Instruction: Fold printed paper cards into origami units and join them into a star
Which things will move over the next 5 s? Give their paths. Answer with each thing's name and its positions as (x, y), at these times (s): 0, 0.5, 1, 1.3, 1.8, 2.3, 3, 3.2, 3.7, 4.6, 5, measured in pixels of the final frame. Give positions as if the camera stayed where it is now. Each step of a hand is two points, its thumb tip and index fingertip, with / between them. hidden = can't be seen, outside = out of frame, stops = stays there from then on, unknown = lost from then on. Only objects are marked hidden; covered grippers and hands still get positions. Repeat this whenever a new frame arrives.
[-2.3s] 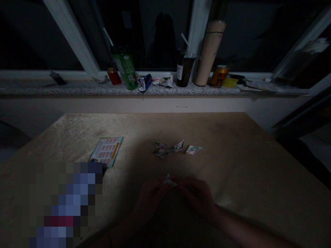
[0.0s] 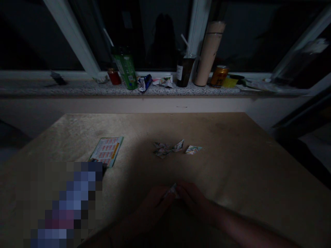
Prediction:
folded printed paper card: (173, 192) (173, 191) (175, 189) (175, 190) (177, 189) (177, 188) (176, 188) (176, 189) (174, 191) (171, 187) (167, 184)
left hand: (175, 191)/(178, 204) (176, 193)/(180, 203) (171, 189)/(168, 200) (171, 188)/(168, 201) (174, 190)/(164, 199) (171, 190)/(164, 197) (172, 193)/(171, 196) (173, 194)/(173, 200) (176, 196)/(177, 202) (169, 186)/(170, 194) (172, 185)/(172, 192)
right hand: (177, 187)/(174, 199) (176, 188)/(176, 201) (178, 184)/(179, 197) (178, 186)/(176, 197) (179, 184)/(179, 196) (178, 181)/(182, 193) (177, 181)/(182, 194) (177, 183)/(180, 196) (175, 186)/(178, 199) (174, 191)/(185, 203) (176, 186)/(182, 200)

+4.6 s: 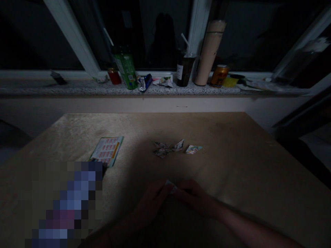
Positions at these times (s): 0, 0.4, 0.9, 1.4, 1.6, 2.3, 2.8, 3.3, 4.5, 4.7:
folded printed paper card: (171, 186) (167, 184) (166, 182) (171, 181) (173, 182) (174, 182) (177, 191) (177, 186) (174, 182) (175, 183)
left hand: (170, 185)/(170, 194) (172, 185)/(172, 192) (171, 184)/(171, 188) (167, 181)/(167, 184) (169, 181)/(168, 192) (170, 184)/(165, 195) (171, 188)/(164, 199) (172, 189)/(169, 187) (173, 190)/(174, 177) (174, 193)/(175, 180)
right hand: (174, 191)/(185, 202) (176, 185)/(182, 199) (177, 185)/(179, 195) (179, 182)/(182, 191) (177, 184)/(179, 193) (177, 182)/(183, 196) (179, 180)/(183, 190) (179, 176)/(180, 186) (174, 190)/(176, 179) (174, 191)/(178, 180)

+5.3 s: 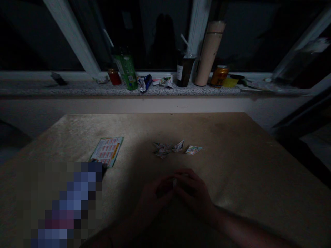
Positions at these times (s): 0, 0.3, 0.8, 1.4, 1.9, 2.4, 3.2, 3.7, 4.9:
folded printed paper card: (175, 183) (175, 181) (174, 181) (174, 181) (172, 181) (168, 180) (172, 181) (172, 183) (176, 199)
left hand: (175, 192)/(175, 178) (174, 191)/(175, 177) (176, 191)/(178, 179) (174, 188)/(179, 190) (171, 182)/(175, 194) (171, 183)/(173, 193) (175, 190)/(175, 190) (177, 192)/(177, 208) (181, 204)/(177, 223)
right hand: (176, 188)/(172, 176) (178, 189)/(173, 176) (179, 189)/(175, 176) (180, 189)/(174, 179) (181, 189)/(175, 177) (178, 190)/(170, 181) (177, 182)/(177, 189) (179, 184)/(179, 193) (174, 189)/(178, 205)

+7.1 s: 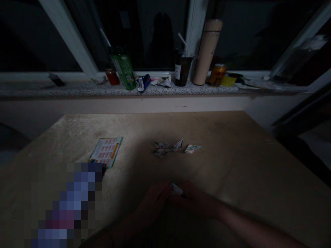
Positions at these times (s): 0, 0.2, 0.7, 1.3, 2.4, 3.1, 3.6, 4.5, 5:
folded printed paper card: (176, 190) (177, 191) (172, 188) (172, 192) (171, 182) (171, 185) stops
left hand: (169, 188)/(173, 195) (171, 188)/(173, 197) (176, 193)/(174, 202) (179, 199)/(175, 214) (165, 181)/(169, 188) (170, 183)/(172, 183) (169, 183)/(170, 184) (168, 182)/(170, 185) (167, 181)/(168, 183)
right hand: (170, 200)/(176, 210) (170, 202)/(179, 210) (174, 188)/(176, 205) (174, 188)/(178, 200) (173, 184)/(173, 190) (172, 186)/(174, 192) (172, 185)/(173, 190) (175, 184)/(177, 191) (177, 181)/(179, 189)

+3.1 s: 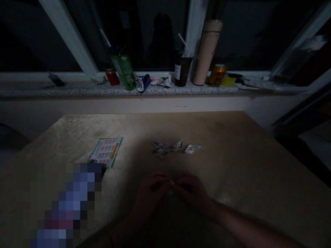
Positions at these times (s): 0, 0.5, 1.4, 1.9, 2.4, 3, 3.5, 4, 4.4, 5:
folded printed paper card: (171, 185) (171, 185) (172, 187) (172, 187) (173, 185) (173, 185) (170, 180) (168, 178) (169, 180) (170, 184)
left hand: (169, 183)/(171, 183) (169, 183)/(170, 184) (168, 182)/(170, 185) (167, 181)/(168, 183) (165, 181)/(171, 180) (176, 194)/(171, 184) (171, 184)/(162, 178) (169, 181)/(160, 172) (170, 182)/(164, 173) (168, 185)/(170, 183)
right hand: (172, 186)/(174, 193) (172, 185)/(173, 190) (175, 185)/(176, 192) (177, 181)/(179, 189) (178, 180)/(180, 188) (178, 178)/(181, 185) (180, 177)/(182, 182) (176, 179)/(178, 183) (173, 185)/(171, 190) (175, 186)/(170, 194)

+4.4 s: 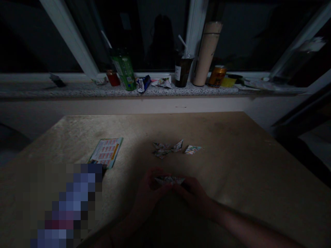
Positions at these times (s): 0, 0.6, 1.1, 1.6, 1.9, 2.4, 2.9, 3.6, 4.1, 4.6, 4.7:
folded printed paper card: (170, 180) (170, 185) (170, 185) (172, 187) (175, 190) (177, 189) (178, 193) (178, 183) (174, 184) stops
left hand: (171, 183)/(165, 174) (169, 185)/(170, 183) (168, 182)/(168, 194) (165, 184)/(165, 185) (168, 185)/(170, 194) (178, 193)/(177, 199) (172, 188)/(174, 200) (167, 182)/(165, 199) (170, 185)/(168, 196) (174, 189)/(173, 199) (174, 190)/(173, 199)
right hand: (173, 185)/(171, 191) (176, 186)/(171, 194) (174, 186)/(172, 199) (177, 186)/(172, 194) (173, 190)/(168, 202) (175, 186)/(175, 199) (177, 186)/(174, 198) (176, 187)/(173, 198) (180, 178)/(185, 195) (189, 179)/(184, 191) (188, 178)/(184, 193)

